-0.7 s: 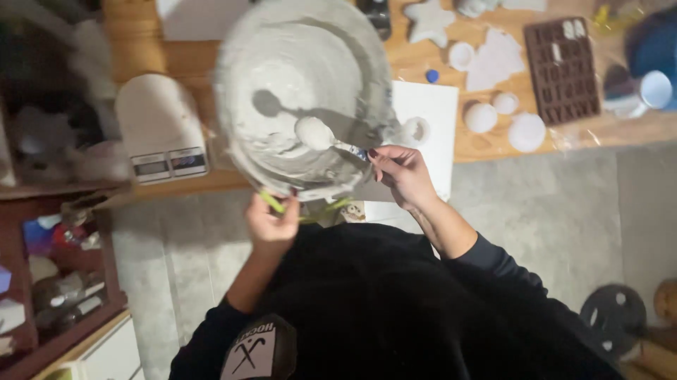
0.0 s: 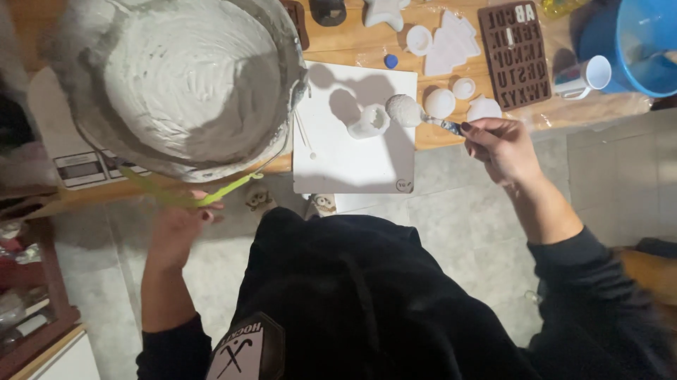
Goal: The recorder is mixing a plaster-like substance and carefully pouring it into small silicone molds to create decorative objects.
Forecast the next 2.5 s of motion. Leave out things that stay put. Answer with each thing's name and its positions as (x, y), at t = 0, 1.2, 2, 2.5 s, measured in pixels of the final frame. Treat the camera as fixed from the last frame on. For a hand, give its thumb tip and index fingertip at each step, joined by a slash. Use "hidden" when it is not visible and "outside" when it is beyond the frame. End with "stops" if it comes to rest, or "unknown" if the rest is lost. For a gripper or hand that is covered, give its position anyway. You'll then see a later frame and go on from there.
plaster-coated spoon: (428, 119) (416, 107) (418, 103) (404, 106)
left hand: (203, 214)/(199, 190) (232, 233)/(231, 214) (232, 230)/(232, 213) (304, 210)/(300, 185)
right hand: (470, 127)/(465, 129) (444, 93)/(452, 91) (444, 89)/(453, 85) (418, 94)/(429, 91)

